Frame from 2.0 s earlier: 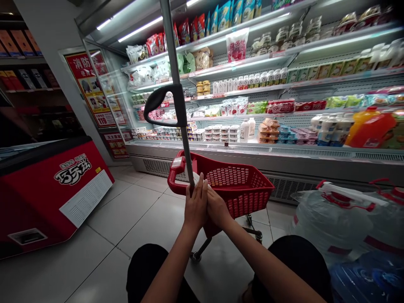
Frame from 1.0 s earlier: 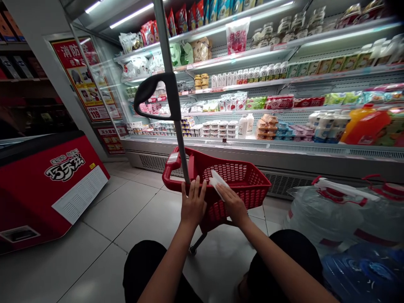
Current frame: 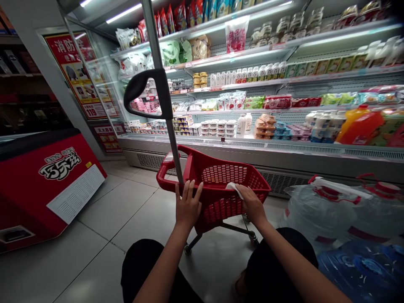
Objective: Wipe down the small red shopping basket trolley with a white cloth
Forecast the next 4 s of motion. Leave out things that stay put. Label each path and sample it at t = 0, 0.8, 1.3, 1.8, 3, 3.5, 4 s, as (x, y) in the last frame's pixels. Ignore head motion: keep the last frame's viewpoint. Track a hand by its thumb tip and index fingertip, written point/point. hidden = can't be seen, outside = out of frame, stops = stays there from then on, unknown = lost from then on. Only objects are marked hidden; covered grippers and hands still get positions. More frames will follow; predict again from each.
white cloth: (234, 189) (247, 188) (216, 185) (232, 188) (229, 193) (242, 186) (238, 191)
left hand: (197, 200)/(203, 183) (198, 200)/(204, 183) (196, 199)/(203, 183) (202, 203)/(205, 185) (212, 203)/(216, 183) (216, 205)/(218, 186) (207, 200)/(213, 181)
right hand: (243, 198)/(234, 184) (256, 205)/(246, 189) (227, 203)/(214, 188) (239, 204)/(227, 187) (237, 201)/(226, 188) (248, 206)/(237, 191) (247, 200)/(237, 187)

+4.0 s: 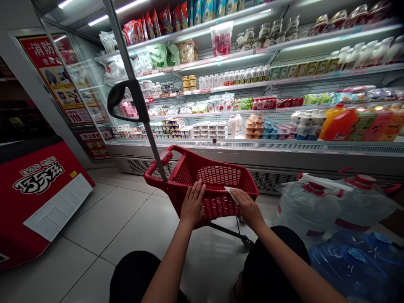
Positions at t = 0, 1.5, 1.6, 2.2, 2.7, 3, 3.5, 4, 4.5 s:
small red shopping trolley: (203, 188) (197, 188) (197, 188) (194, 190) (191, 192) (190, 192) (192, 193) (200, 193) (205, 194)
white cloth: (230, 193) (208, 217) (208, 218) (216, 210) (218, 210) (212, 215) (210, 216) (207, 205) (201, 229)
left hand: (200, 205)/(205, 185) (204, 197)/(199, 186) (203, 200)/(199, 189) (215, 213)/(204, 196) (214, 221)/(208, 201) (214, 225)/(209, 204) (194, 216)/(190, 198) (201, 218)/(195, 199) (196, 219)/(191, 201)
right hand: (240, 202)/(229, 189) (219, 231)/(202, 218) (215, 233)/(199, 221) (229, 230)/(215, 219) (226, 227)/(214, 216) (225, 227)/(212, 220) (223, 231)/(210, 223) (221, 217)/(208, 212) (209, 241)/(195, 236)

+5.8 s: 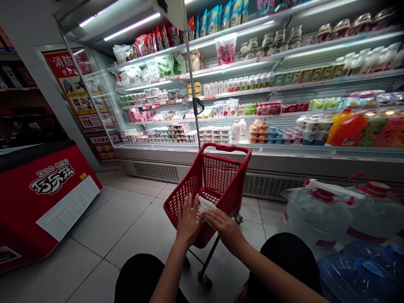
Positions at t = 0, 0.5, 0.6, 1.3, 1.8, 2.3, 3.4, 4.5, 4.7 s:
white cloth: (206, 207) (219, 190) (215, 194) (206, 201) (225, 186) (217, 191) (212, 197) (219, 187) (232, 175)
left hand: (203, 212)/(198, 195) (207, 215)/(200, 197) (206, 214)/(200, 196) (196, 211)/(196, 196) (202, 212)/(198, 195) (202, 214)/(200, 197) (203, 220)/(199, 202) (199, 216)/(197, 199) (200, 216)/(200, 199)
right hand: (215, 223)/(202, 215) (226, 200)/(215, 193) (221, 206)/(211, 199) (218, 216)/(205, 207) (237, 201)/(224, 191) (231, 204)/(217, 196) (225, 211)/(212, 202) (233, 200)/(220, 193) (244, 188)/(231, 179)

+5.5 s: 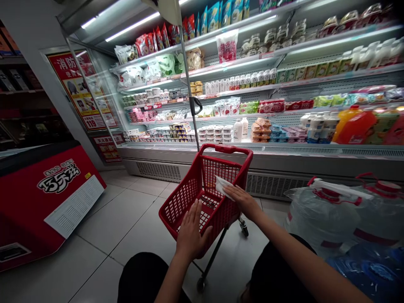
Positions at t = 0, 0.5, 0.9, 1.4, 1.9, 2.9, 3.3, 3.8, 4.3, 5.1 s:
small red shopping trolley: (206, 197) (206, 194) (208, 195) (206, 194) (202, 193) (202, 191) (203, 190) stops
white cloth: (223, 186) (212, 200) (223, 187) (219, 200) (217, 201) (229, 207) (227, 212) (220, 209) (236, 200) (225, 204)
left hand: (210, 226)/(203, 203) (222, 225)/(212, 203) (218, 240)/(211, 206) (225, 229)/(213, 202) (210, 230)/(203, 203) (224, 223)/(220, 200) (222, 227)/(222, 201) (215, 221)/(214, 198) (217, 224)/(212, 199) (230, 230)/(233, 208)
right hand: (234, 198)/(222, 190) (223, 217)/(211, 207) (234, 199)/(222, 191) (229, 213)/(217, 205) (230, 211)/(216, 205) (243, 223)/(228, 212) (239, 225)/(224, 214) (231, 227)/(217, 211) (252, 219)/(237, 206) (239, 226)/(227, 213)

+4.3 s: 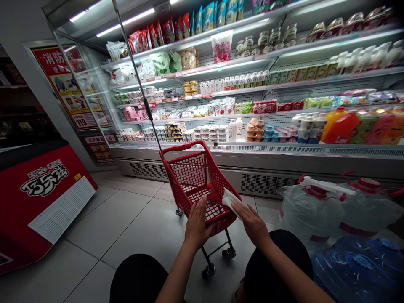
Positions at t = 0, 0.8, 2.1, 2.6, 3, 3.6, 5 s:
small red shopping trolley: (199, 189) (198, 187) (206, 192) (209, 194) (209, 194) (208, 192) (207, 191)
white cloth: (230, 199) (219, 204) (236, 198) (227, 199) (239, 198) (243, 205) (239, 209)
left hand: (212, 223)/(207, 199) (224, 229)/(227, 207) (212, 210)/(211, 190) (210, 212)/(210, 192) (215, 214)/(216, 193) (209, 211)/(211, 191) (206, 200)/(201, 184)
right hand: (246, 217)/(231, 205) (233, 224)/(221, 212) (244, 214)/(234, 196) (239, 214)/(227, 199) (247, 214)/(236, 197) (253, 214)/(241, 199) (249, 220)/(239, 205)

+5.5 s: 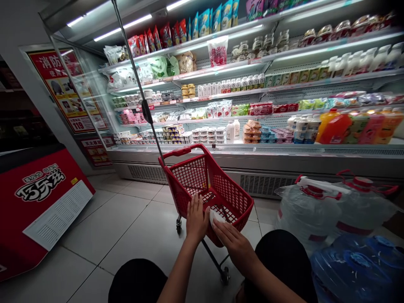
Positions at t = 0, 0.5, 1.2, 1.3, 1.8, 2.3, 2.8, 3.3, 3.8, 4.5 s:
white cloth: (216, 219) (234, 205) (233, 210) (224, 218) (206, 205) (203, 218) (209, 201) (235, 184) (234, 183) (243, 175)
left hand: (207, 208)/(202, 195) (225, 224)/(218, 205) (211, 220)/(203, 202) (202, 218)/(193, 201) (199, 223)/(190, 205) (208, 227)/(195, 205) (201, 219)/(194, 201) (200, 219)/(194, 202) (209, 220)/(206, 203) (227, 215)/(221, 195)
right hand: (231, 238)/(214, 225) (243, 227)/(230, 213) (241, 221)/(228, 213) (235, 228)/(221, 219) (218, 215)/(205, 210) (212, 229)/(198, 223) (221, 217)/(207, 207) (247, 201)/(233, 188) (247, 196)/(233, 187) (254, 189)/(241, 179)

